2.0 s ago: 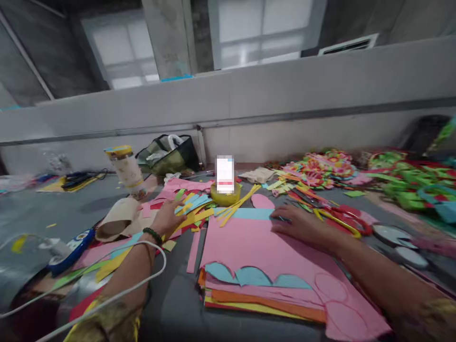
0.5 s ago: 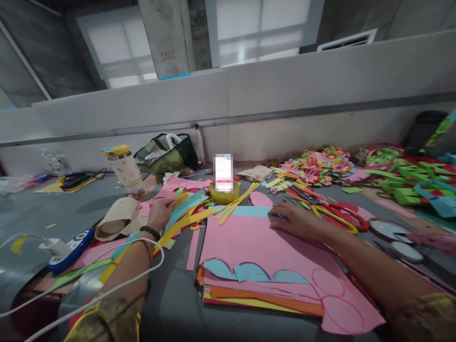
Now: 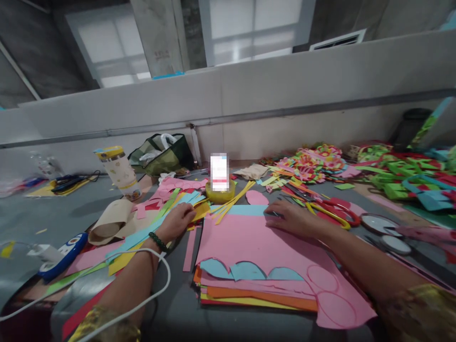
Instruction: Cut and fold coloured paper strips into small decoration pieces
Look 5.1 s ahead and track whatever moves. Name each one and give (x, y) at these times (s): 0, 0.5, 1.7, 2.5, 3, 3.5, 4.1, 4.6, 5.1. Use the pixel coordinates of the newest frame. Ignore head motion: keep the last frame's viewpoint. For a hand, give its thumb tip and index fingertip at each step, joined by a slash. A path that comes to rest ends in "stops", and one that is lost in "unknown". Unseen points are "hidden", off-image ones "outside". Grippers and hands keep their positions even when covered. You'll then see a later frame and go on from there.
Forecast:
yellow paper strip: (160, 237) (158, 237) (228, 234) (228, 241) (232, 243) (232, 244) (254, 234) (258, 223) (254, 237)
left hand: (194, 211)/(192, 217) (194, 217)/(192, 218) (264, 201)/(259, 206) (272, 198)/(261, 207) (275, 198)/(266, 207) (272, 199)/(265, 208) (263, 239)/(269, 244) (256, 243)/(264, 246) (257, 226)/(276, 236)
right hand: (267, 223)/(264, 215) (267, 224)/(263, 216) (265, 190)/(254, 185) (268, 190)/(260, 180) (269, 191)/(260, 188) (266, 193)/(259, 188) (287, 176)/(283, 173) (291, 176)/(290, 173) (280, 181)/(279, 178)

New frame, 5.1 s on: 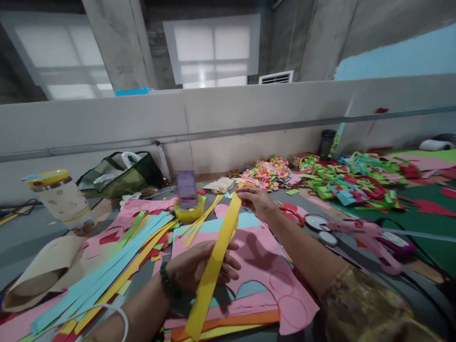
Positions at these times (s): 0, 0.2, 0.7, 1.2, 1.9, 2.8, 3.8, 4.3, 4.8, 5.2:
yellow paper strip: (217, 255) (217, 251) (223, 261) (213, 238) (220, 237) (205, 210) (227, 228) (223, 231) (229, 215) (223, 199)
left hand: (217, 243)/(236, 250) (223, 247)/(231, 258) (227, 215)/(231, 195) (223, 197)/(233, 209) (232, 206)/(240, 217) (205, 199)/(208, 197) (219, 202)/(237, 204) (235, 219)/(245, 221) (232, 221)/(236, 228) (223, 218)/(224, 220)
right hand: (238, 194)/(237, 191) (237, 194)/(237, 192) (233, 199)/(229, 196) (227, 184)/(219, 177) (230, 180)/(233, 163) (213, 206)/(208, 210) (235, 183)/(234, 181) (245, 168)/(246, 164) (251, 165)/(255, 160) (248, 164)/(252, 162)

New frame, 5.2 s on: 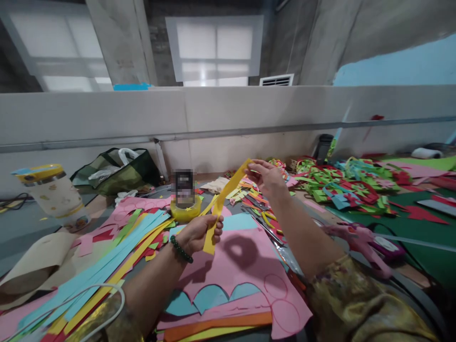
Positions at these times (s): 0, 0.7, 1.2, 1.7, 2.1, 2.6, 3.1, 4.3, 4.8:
yellow paper strip: (221, 199) (192, 198) (191, 200) (190, 199) (188, 200) (186, 201) (186, 201) (212, 216) (219, 203)
left hand: (220, 219)/(221, 220) (197, 198)/(202, 192) (187, 185)/(196, 194) (196, 192)/(198, 192) (194, 192)/(193, 192) (192, 192)/(189, 189) (194, 192)/(192, 190) (226, 218)/(230, 223) (210, 210)/(221, 216)
right hand: (246, 165)/(251, 163) (202, 218)/(198, 223) (204, 222)/(200, 226) (203, 221)/(199, 226) (198, 231)/(199, 222) (194, 236)/(195, 210) (196, 230)/(194, 219) (215, 203)/(215, 197) (227, 187)/(230, 184)

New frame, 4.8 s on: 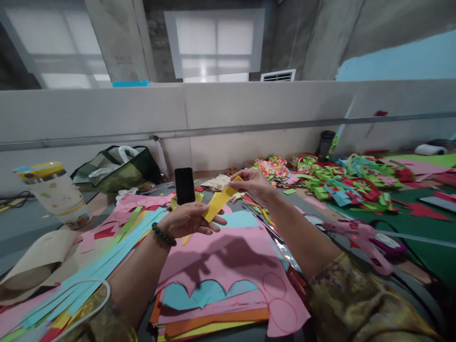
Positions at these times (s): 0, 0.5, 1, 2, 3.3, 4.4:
yellow paper strip: (219, 200) (218, 203) (202, 223) (207, 241) (200, 233) (202, 234)
scissors with red and yellow handles: (265, 212) (265, 212) (265, 212) (274, 216) (296, 197) (276, 267)
left hand: (210, 207)/(222, 213) (214, 213)/(218, 221) (216, 215)/(222, 220) (214, 234)/(220, 242) (204, 226)/(208, 236) (204, 229)/(209, 244)
right hand: (228, 184)/(231, 181) (226, 189)/(228, 184) (216, 204)/(218, 200) (264, 225)/(263, 224) (302, 204)/(284, 192) (319, 254)/(259, 270)

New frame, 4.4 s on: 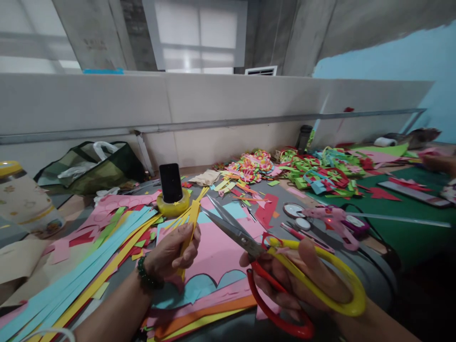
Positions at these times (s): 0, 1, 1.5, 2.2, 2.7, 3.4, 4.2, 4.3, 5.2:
yellow paper strip: (190, 230) (191, 230) (188, 234) (195, 223) (201, 226) (199, 226) (203, 234) (203, 234) (199, 224)
scissors with red and yellow handles: (264, 255) (289, 218) (265, 229) (265, 225) stops
left hand: (193, 224)/(198, 239) (198, 222)/(203, 235) (193, 222)/(196, 222) (194, 218)/(200, 216) unknown
right hand: (302, 238)/(247, 259) (272, 210)/(266, 208) (264, 223)/(266, 223) (199, 233)/(199, 236) (203, 234)/(205, 234) (204, 232)/(207, 232) (206, 222)/(198, 223) (205, 222)/(199, 225) (203, 235)/(204, 237)

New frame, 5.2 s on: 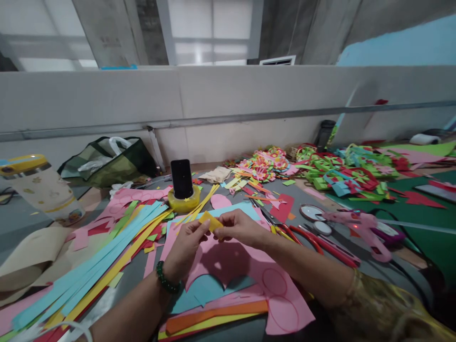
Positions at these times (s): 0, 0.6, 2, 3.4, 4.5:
yellow paper strip: (210, 223) (212, 241) (202, 212) (205, 216) (208, 221)
scissors with red and yellow handles: (281, 228) (281, 228) (363, 229) (271, 270) hidden
left hand: (212, 221)/(216, 232) (220, 247)/(217, 250) (202, 217)/(207, 222) (204, 220)/(213, 226) (209, 220)/(218, 228)
right hand: (215, 235)/(215, 237) (222, 246)/(225, 249) (328, 241)/(323, 207) (294, 251)/(250, 275) unknown

